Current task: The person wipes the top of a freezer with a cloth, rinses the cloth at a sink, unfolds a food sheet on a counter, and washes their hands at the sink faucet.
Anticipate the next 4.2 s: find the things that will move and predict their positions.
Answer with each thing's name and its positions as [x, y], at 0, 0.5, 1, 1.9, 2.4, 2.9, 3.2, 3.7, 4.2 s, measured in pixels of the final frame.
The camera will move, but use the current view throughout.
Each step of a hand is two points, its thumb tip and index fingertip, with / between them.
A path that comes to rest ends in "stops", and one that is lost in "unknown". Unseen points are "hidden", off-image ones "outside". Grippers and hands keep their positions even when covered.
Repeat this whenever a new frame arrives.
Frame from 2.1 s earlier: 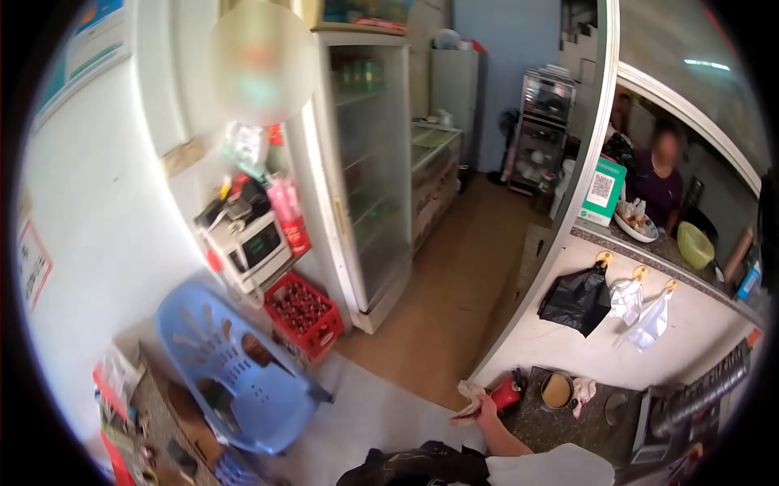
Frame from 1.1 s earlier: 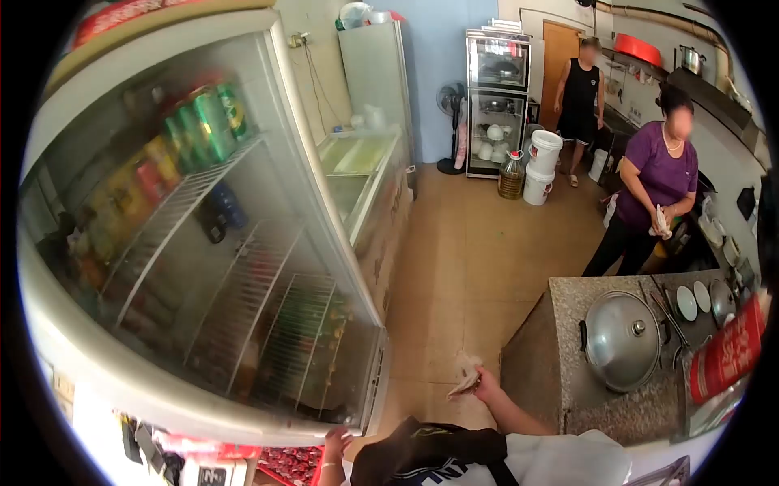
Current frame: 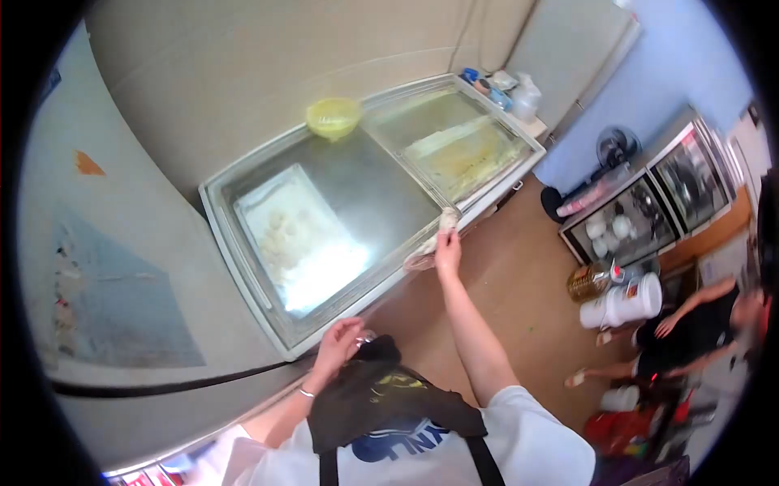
beige cleaning cloth: [435, 242] [367, 163] [308, 281] [356, 259] [349, 156] [236, 188] [264, 269] [357, 277] [528, 201]
left hand: [356, 329]/[360, 322] [307, 321]/[306, 319] [319, 321]/[317, 320] [303, 347]/[298, 351] [307, 337]/[302, 343] [307, 339]/[301, 344] [309, 338]/[302, 344] [316, 346]/[321, 345] [362, 229]/[361, 230]
right hand: [443, 233]/[449, 227] [356, 167]/[367, 151] [329, 288]/[311, 275] [382, 262]/[364, 255] [343, 158]/[346, 143] [231, 193]/[227, 179] [266, 277]/[250, 264] [380, 280]/[366, 281] [533, 199]/[533, 188]

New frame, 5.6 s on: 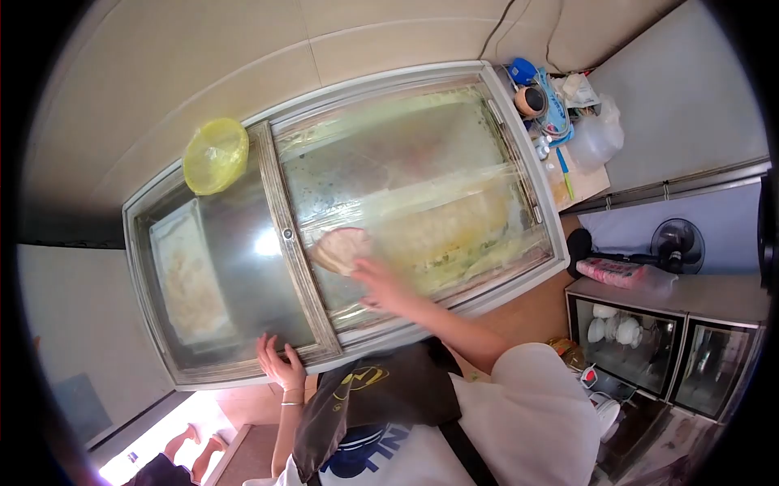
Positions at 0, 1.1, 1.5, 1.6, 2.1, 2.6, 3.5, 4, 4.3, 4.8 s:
beige cleaning cloth: [342, 250] [513, 259] [405, 285] [405, 269] [406, 133] [309, 256] [508, 322] [380, 328] [527, 320] [423, 360]
left hand: [287, 347]/[275, 339] [284, 349]/[274, 341] [283, 350]/[272, 343] [281, 350]/[270, 343] [277, 350]/[266, 342] [275, 352]/[265, 345] [271, 409]/[266, 405] [273, 428]/[268, 423] [275, 438]/[272, 434] [349, 392]/[348, 386]
right hand: [368, 295]/[360, 271] [509, 251]/[521, 237] [405, 282]/[403, 262] [404, 259]/[407, 239] [399, 119]/[404, 104] [325, 265]/[303, 257] [515, 306]/[511, 293] [374, 325]/[370, 313] [520, 325]/[526, 316] [428, 364]/[427, 357]

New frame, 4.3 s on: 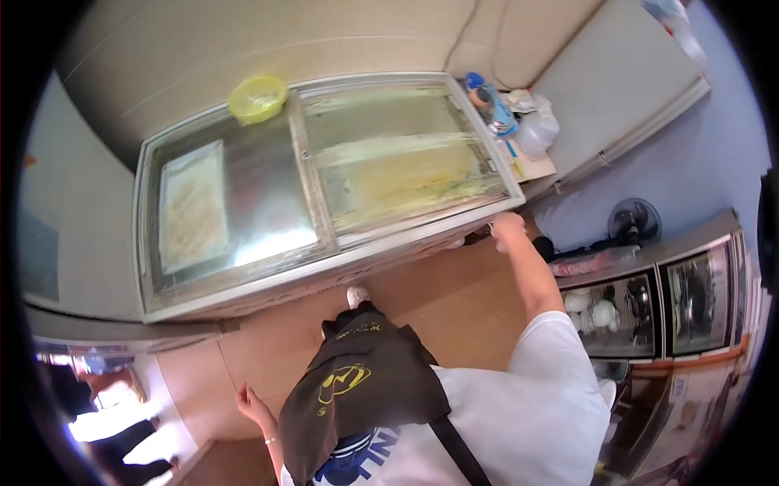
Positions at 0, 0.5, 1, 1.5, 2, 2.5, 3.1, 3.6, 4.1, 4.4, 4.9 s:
beige cleaning cloth: [499, 228] [417, 242] [550, 280] [440, 427] [395, 415] [512, 468] [508, 484] outside [635, 451] [643, 453] [655, 436]
left hand: [248, 387]/[245, 383] [345, 290]/[344, 285] [406, 310]/[403, 307] [523, 239]/[521, 238] [591, 388]/[592, 389] [582, 410]/[582, 408] [609, 456]/[608, 455] [627, 430]/[625, 428] [649, 417]/[648, 416] [653, 415]/[652, 414] [666, 406]/[665, 406]
right hand: [494, 231]/[497, 227] [421, 252]/[421, 237] [549, 272]/[554, 267] [450, 420]/[449, 425] [404, 416]/[400, 416] [520, 470]/[512, 471] outside outside [636, 456]/[634, 455] [643, 459]/[643, 457] [656, 440]/[655, 438]

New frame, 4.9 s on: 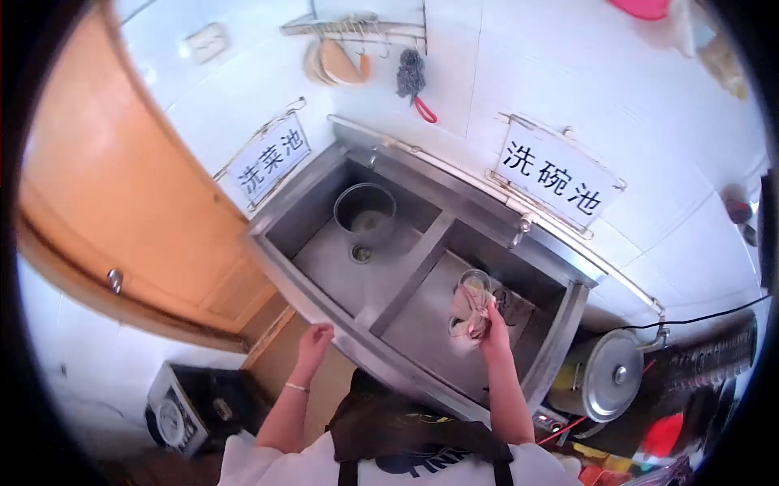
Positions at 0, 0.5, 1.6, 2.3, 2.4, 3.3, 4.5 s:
beige cleaning cloth: [470, 315] [479, 281] [498, 265] [506, 265] [512, 268] [513, 262] [500, 265]
left hand: [331, 332]/[332, 328] [486, 222]/[497, 214] [494, 259]/[496, 265] [494, 255]/[498, 259] [486, 255]/[487, 261] [486, 254]/[489, 260] [491, 254]/[495, 258]
right hand: [492, 303]/[480, 297] [501, 277]/[495, 273] [503, 251]/[502, 255] [512, 274]/[510, 274] [521, 269]/[517, 270] [515, 261]/[514, 267] [504, 262]/[504, 269]

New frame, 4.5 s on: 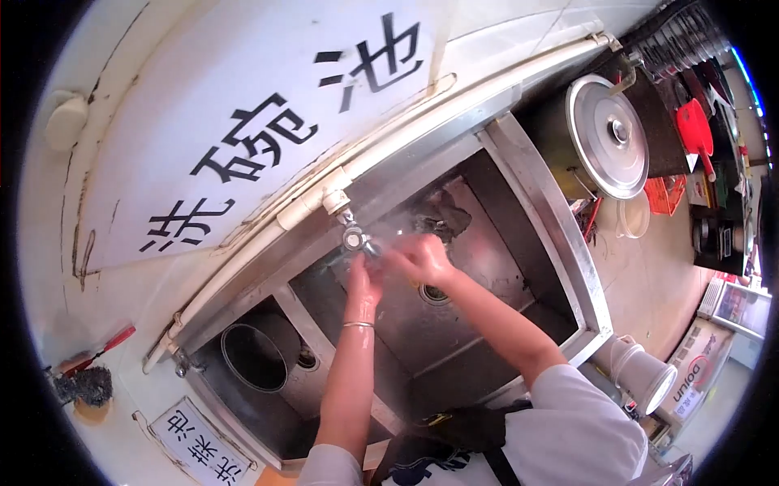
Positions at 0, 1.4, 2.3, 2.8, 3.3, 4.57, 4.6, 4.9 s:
beige cleaning cloth: [389, 253] [386, 260] [438, 382] [444, 363] [464, 394] [680, 338] [681, 337] [701, 325]
left hand: [363, 248]/[371, 240] [420, 280]/[425, 258] [465, 385]/[454, 345] [477, 430]/[465, 398] [513, 446]/[505, 422] [697, 359]/[701, 349] [699, 357]/[702, 347] [722, 344]/[726, 333]
right hand: [391, 259]/[402, 258] [404, 304]/[393, 273] [431, 405]/[437, 410] [435, 378]/[438, 363] [469, 394]/[464, 382] [719, 359]/[716, 354] [718, 357]/[715, 352] [727, 340]/[725, 337]

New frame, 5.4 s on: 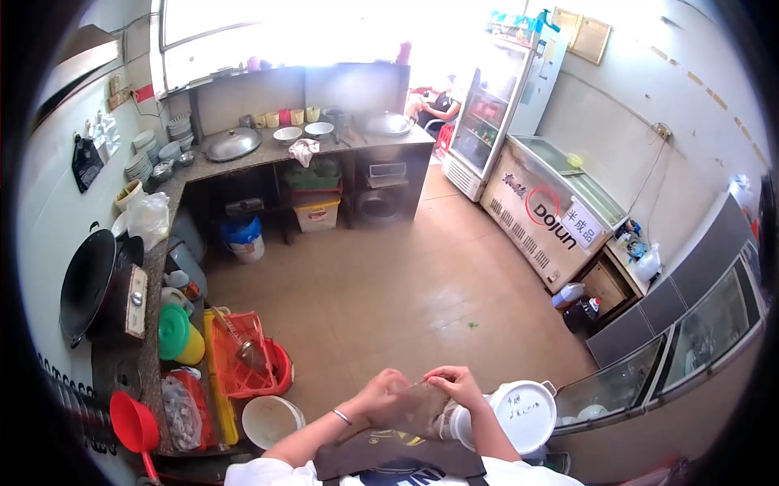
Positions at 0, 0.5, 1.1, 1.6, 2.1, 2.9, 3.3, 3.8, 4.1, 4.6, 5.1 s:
beige cleaning cloth: [411, 409] [405, 267] [383, 205] [390, 101] [390, 115] hidden hidden hidden hidden hidden hidden
left hand: [401, 392]/[405, 385] [362, 258]/[363, 257] [356, 168]/[357, 168] [372, 87]/[371, 86] [361, 149]/[360, 152] [428, 217]/[426, 219] [439, 254]/[437, 254] [474, 358]/[472, 358] [451, 446]/[450, 444] [442, 484]/[443, 481] outside
right hand: [431, 379]/[427, 378] [434, 219]/[430, 215] [418, 172]/[416, 172] [417, 102]/[418, 97] [439, 254]/[436, 254] [321, 290]/[321, 291] [317, 281]/[317, 280] [319, 347]/[320, 352] [316, 346]/[318, 345] outside outside

